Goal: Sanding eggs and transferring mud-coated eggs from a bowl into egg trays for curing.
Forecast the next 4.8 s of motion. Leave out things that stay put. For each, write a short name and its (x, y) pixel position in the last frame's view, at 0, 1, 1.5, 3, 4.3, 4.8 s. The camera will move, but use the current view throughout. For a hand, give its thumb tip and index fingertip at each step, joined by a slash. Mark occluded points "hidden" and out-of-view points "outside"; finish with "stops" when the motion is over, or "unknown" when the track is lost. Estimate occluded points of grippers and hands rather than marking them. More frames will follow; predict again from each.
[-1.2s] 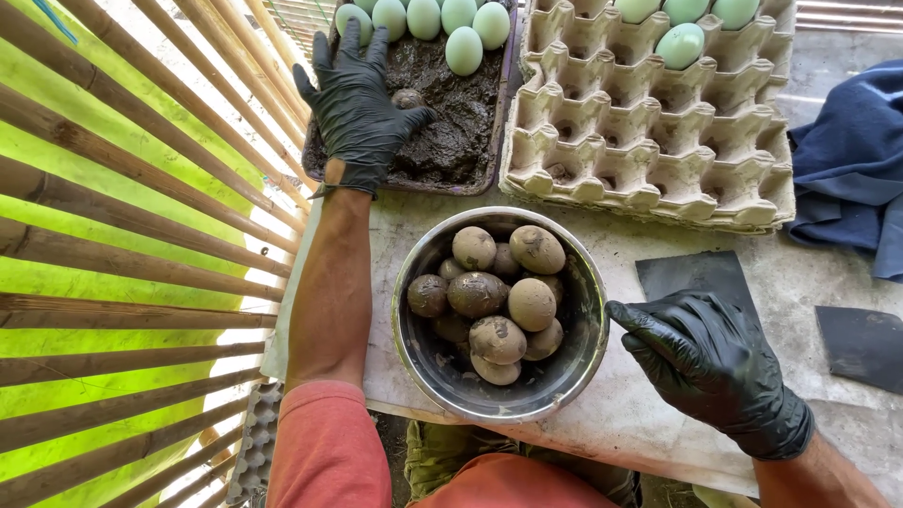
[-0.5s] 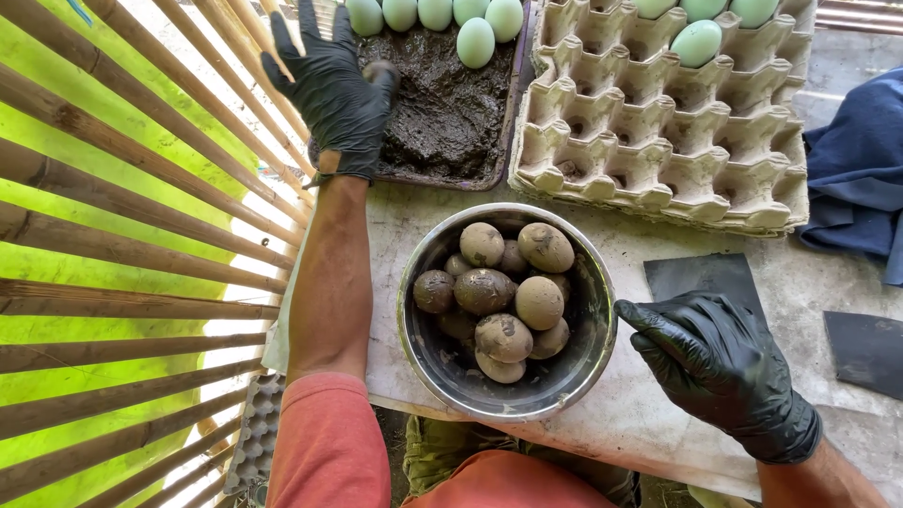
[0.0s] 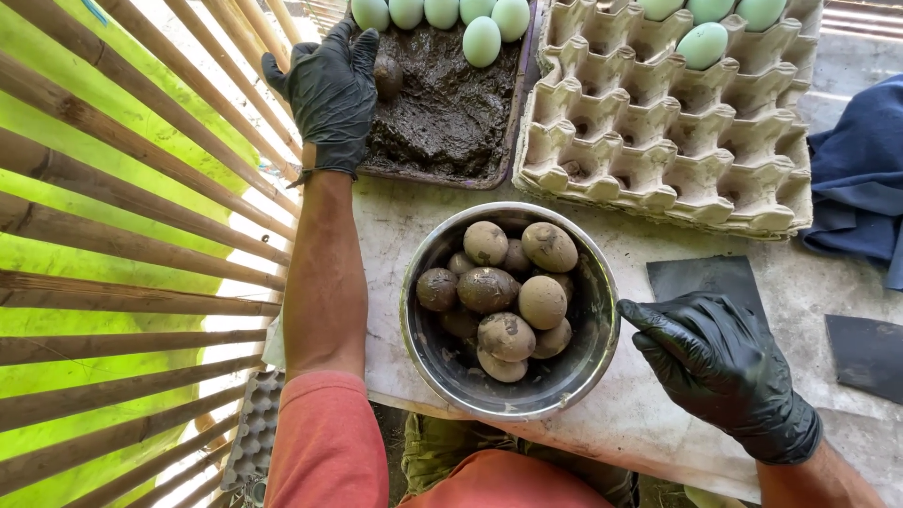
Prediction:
mud-coated egg: (385, 78) (421, 94) (441, 117) (471, 124) (400, 90) (416, 97)
left hand: (376, 38)/(357, 12) (427, 54)/(417, 65) (429, 43)/(429, 92) (476, 137)/(470, 89) (376, 67)/(354, 2) (402, 66)/(395, 30)

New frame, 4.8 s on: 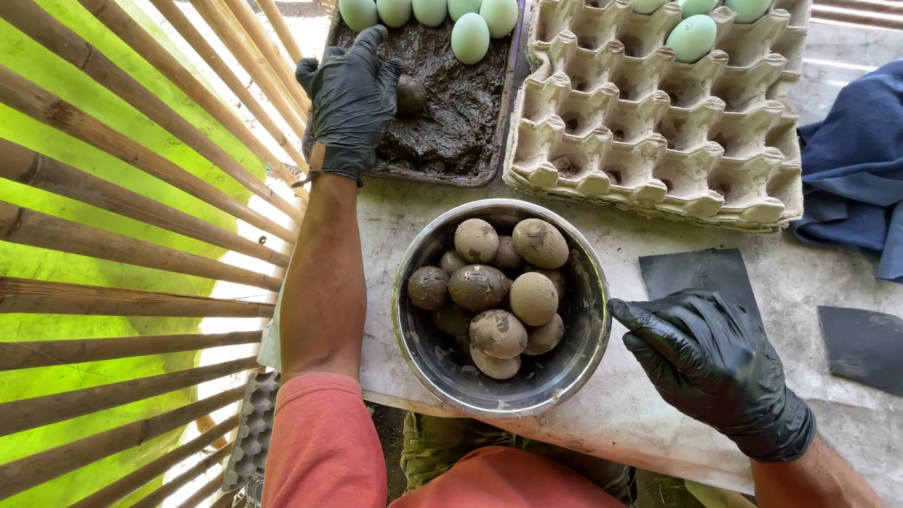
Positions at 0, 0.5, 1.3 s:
mud-coated egg: (408, 96) (419, 102) (436, 112)
left hand: (393, 65)/(386, 29) (411, 50)/(405, 51) (441, 94)/(420, 39)

